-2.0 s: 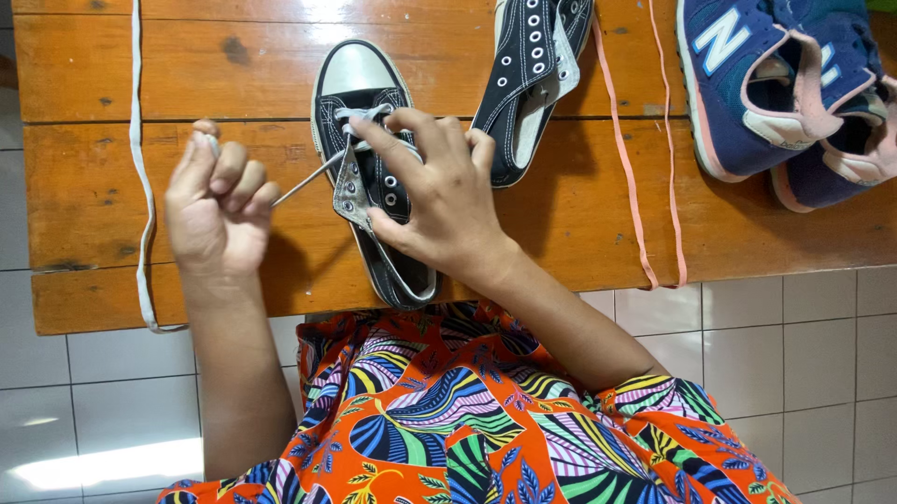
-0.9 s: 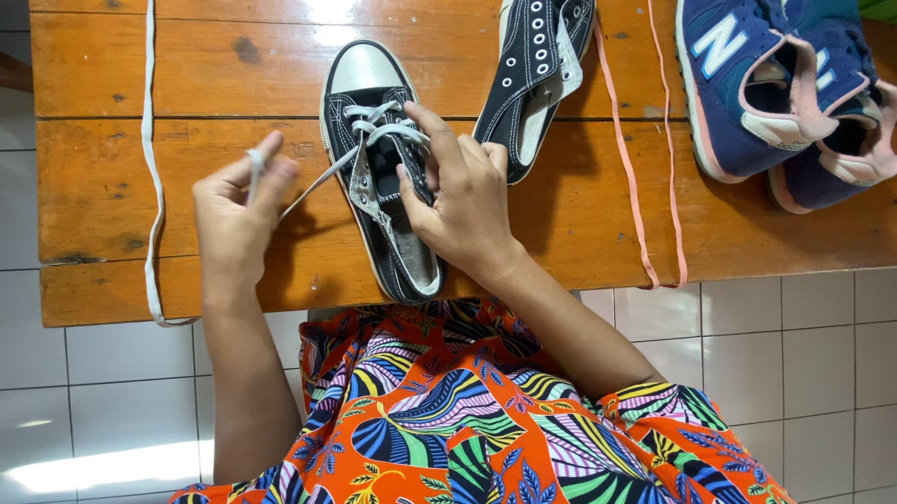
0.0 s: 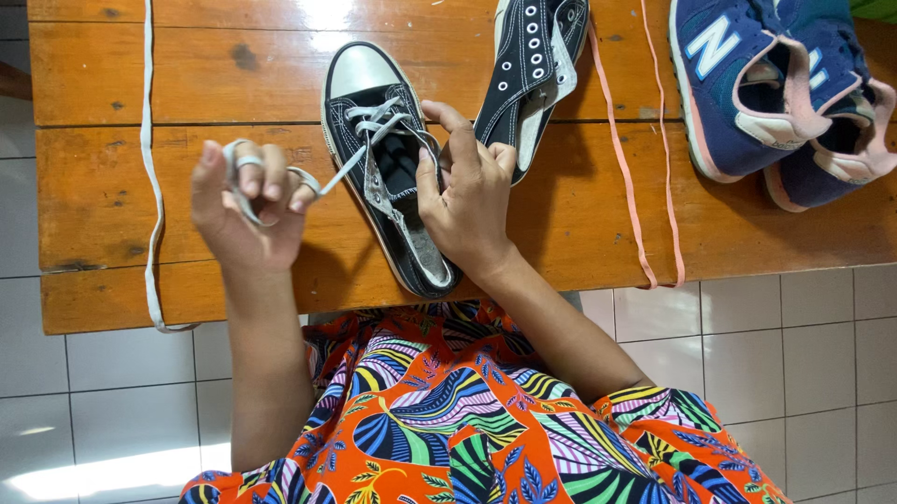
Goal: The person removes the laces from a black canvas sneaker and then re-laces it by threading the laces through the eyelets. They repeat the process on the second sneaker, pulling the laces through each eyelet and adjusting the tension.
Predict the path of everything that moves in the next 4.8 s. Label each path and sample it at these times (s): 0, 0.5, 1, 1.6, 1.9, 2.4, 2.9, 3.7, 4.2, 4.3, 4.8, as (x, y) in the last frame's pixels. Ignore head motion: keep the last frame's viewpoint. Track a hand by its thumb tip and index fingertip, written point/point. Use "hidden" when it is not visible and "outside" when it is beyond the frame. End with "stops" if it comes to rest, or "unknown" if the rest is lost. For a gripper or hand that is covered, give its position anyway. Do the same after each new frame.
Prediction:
black canvas sneaker with white toe cap: (384, 171) (388, 168) (399, 152) (399, 152) (399, 152) (399, 152) (402, 158) (408, 152) (415, 148) stops
white shoelace: (346, 168) (322, 157) (352, 155) (311, 184) (338, 163) (368, 149) (367, 147) (388, 123) stops
left hand: (202, 142)/(244, 203) (176, 143)/(224, 157) (248, 178)/(310, 166) (231, 152)/(248, 130) (279, 147)/(259, 183) (383, 188)/(401, 165) (348, 131)/(353, 124) (396, 152)/(398, 144) (413, 151)/(415, 146) stops
right hand: (423, 154)/(426, 106) (404, 163)/(410, 102) (298, 269)/(318, 218) (393, 222)/(383, 204) (435, 189)/(404, 166) (391, 202)/(417, 174) (406, 197)/(417, 133) (435, 160)/(429, 149) (448, 159)/(433, 147) stops

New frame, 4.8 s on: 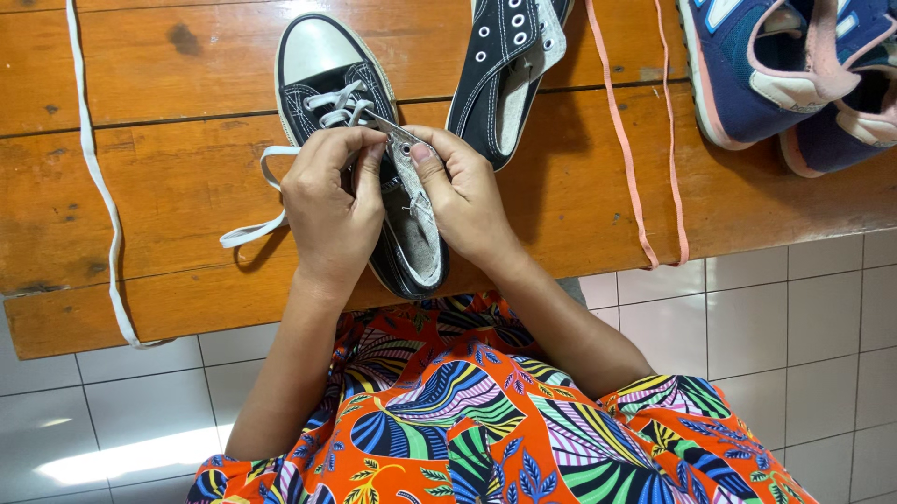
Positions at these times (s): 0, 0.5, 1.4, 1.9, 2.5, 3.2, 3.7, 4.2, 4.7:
white shoelace: (342, 111) (339, 110) (361, 139) (407, 146) (430, 150) (425, 163) (410, 151) (350, 106) (389, 123)
left hand: (378, 143)/(377, 138) (378, 142)/(377, 130) (379, 166)/(350, 98) (348, 167)/(287, 96) (347, 168)/(292, 101) (342, 166)/(309, 121) (353, 159)/(336, 197) (360, 167)/(343, 189) (360, 172)/(343, 197)
right hand: (412, 147)/(395, 135) (410, 149)/(393, 133) (412, 135)/(414, 136) (499, 141)/(505, 152) (640, 138)/(611, 186) (520, 191)/(539, 205) (478, 202)/(465, 182) (376, 124)/(377, 98) (419, 99)/(431, 146)

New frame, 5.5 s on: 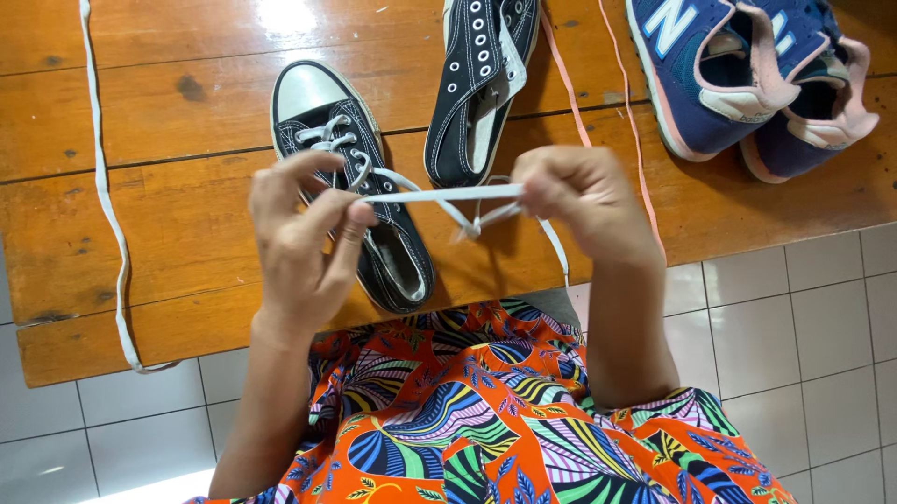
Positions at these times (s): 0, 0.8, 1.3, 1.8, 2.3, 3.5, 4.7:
black canvas sneaker with white toe cap: (350, 182) (350, 182) (350, 182) (350, 182) (348, 184) (339, 176) (332, 174)
white shoelace: (428, 196) (368, 173) (432, 198) (373, 189) (390, 176) (328, 152) (323, 152)
left hand: (368, 205)/(363, 212) (440, 231)/(442, 221) (427, 203)/(423, 193) (330, 198)/(288, 164) (349, 221)/(293, 167) (307, 205)/(319, 195) (305, 193)/(307, 192)
right hand: (526, 176)/(532, 208) (469, 207)/(480, 237) (569, 124)/(565, 188) (411, 137)/(397, 118) (507, 59)/(508, 51) (330, 198)/(338, 196) (326, 204)/(312, 178)

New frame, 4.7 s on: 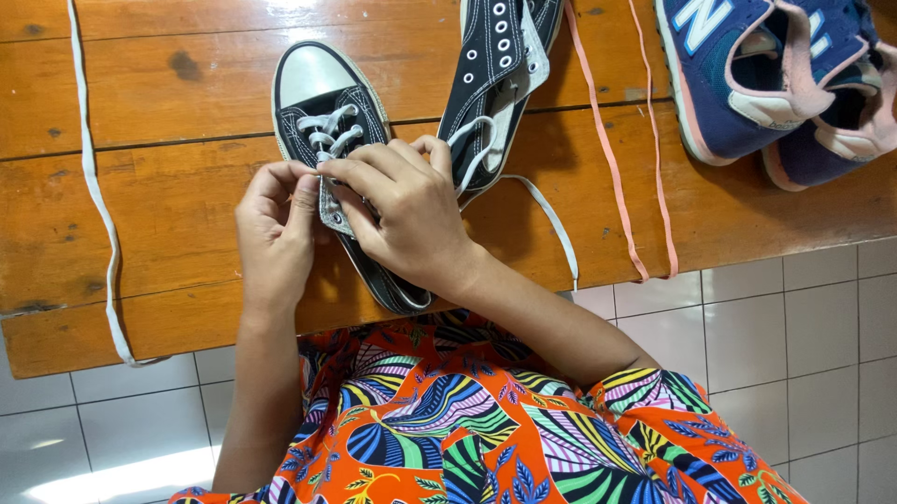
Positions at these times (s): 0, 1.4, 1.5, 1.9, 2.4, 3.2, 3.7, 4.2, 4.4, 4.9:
black canvas sneaker with white toe cap: (348, 165) (347, 190) (347, 191) (344, 188) (353, 184) (348, 161) stops
white shoelace: (334, 140) (339, 171) (324, 192) (332, 177) (337, 187) (310, 187) (324, 175) (308, 215) (313, 205) (318, 167)
left hand: (312, 181)/(314, 180) (171, 208)/(194, 230) (148, 206)/(172, 233) (298, 206)/(269, 185) (310, 230)/(310, 257) (240, 222)/(266, 232) (303, 240)/(325, 228) (231, 185)/(253, 177) (226, 182)/(239, 170) (268, 174)/(264, 193)
right hand: (336, 195)/(323, 168) (390, 177)/(402, 114) (392, 177)/(395, 117) (387, 168)/(379, 123) (403, 162)/(387, 131) (325, 256)/(306, 212) (307, 290)/(322, 261) (369, 258)/(369, 259) (401, 237)/(384, 222) (393, 224)/(387, 188)

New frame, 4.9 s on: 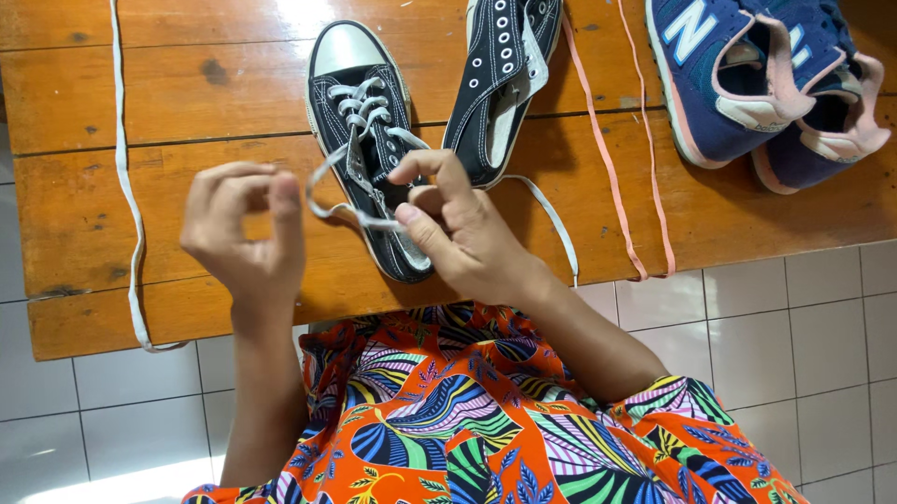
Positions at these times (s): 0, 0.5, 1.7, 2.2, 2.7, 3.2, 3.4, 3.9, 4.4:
white shoelace: (336, 157) (342, 153) (352, 147) (366, 122) (369, 122) (368, 121) (369, 121) (367, 117) (375, 115)
left hand: (290, 163)/(285, 183) (372, 219)/(369, 202) (358, 169)/(352, 168) (381, 154)/(371, 151) (397, 149)/(388, 148) (397, 145)/(389, 142) (399, 147)/(390, 144) (399, 145)/(387, 141) (405, 146)/(398, 129)
right hand: (404, 211)/(399, 177) (379, 214)/(367, 167) (383, 186)/(399, 151) (414, 157)/(406, 138) (425, 155)/(413, 138) (424, 154)/(412, 138) (424, 153)/(412, 137) (420, 151)/(410, 135) (419, 136)/(418, 135)

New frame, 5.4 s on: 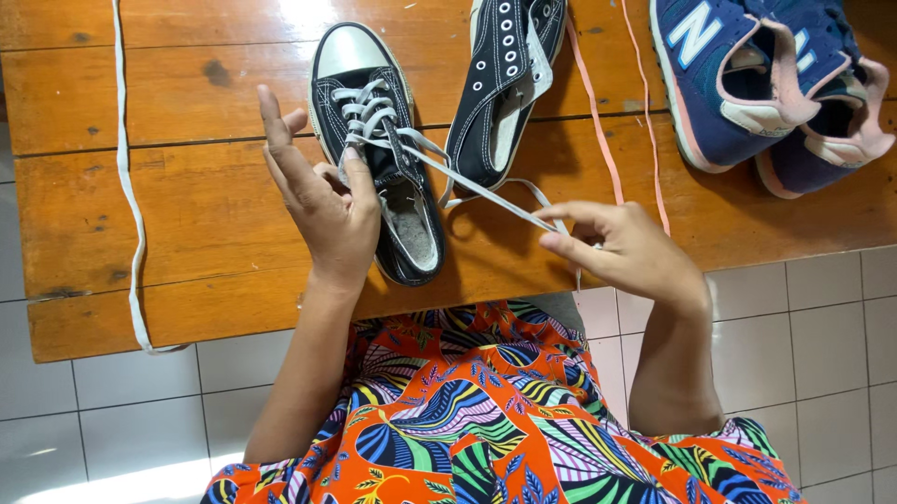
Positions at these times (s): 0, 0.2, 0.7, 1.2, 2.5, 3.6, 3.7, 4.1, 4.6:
white shoelace: (435, 164) (436, 162) (431, 170) (407, 147) (434, 201) (464, 188) (461, 193) (409, 207) (358, 126)
left hand: (346, 152)/(267, 104) (346, 154)/(276, 99) (348, 153)/(304, 96) (382, 176)/(343, 129) (376, 206)/(393, 208) (430, 198)/(431, 183) (433, 201)/(423, 144) (369, 167)/(330, 136) (338, 181)/(348, 169)
right hand: (552, 240)/(544, 219) (570, 235)/(557, 232) (560, 266)/(545, 259) (500, 178)/(482, 157) (527, 189)/(543, 221) (595, 161)/(565, 194) (604, 169)/(586, 204) (467, 180)/(462, 175) (366, 168)/(362, 155)

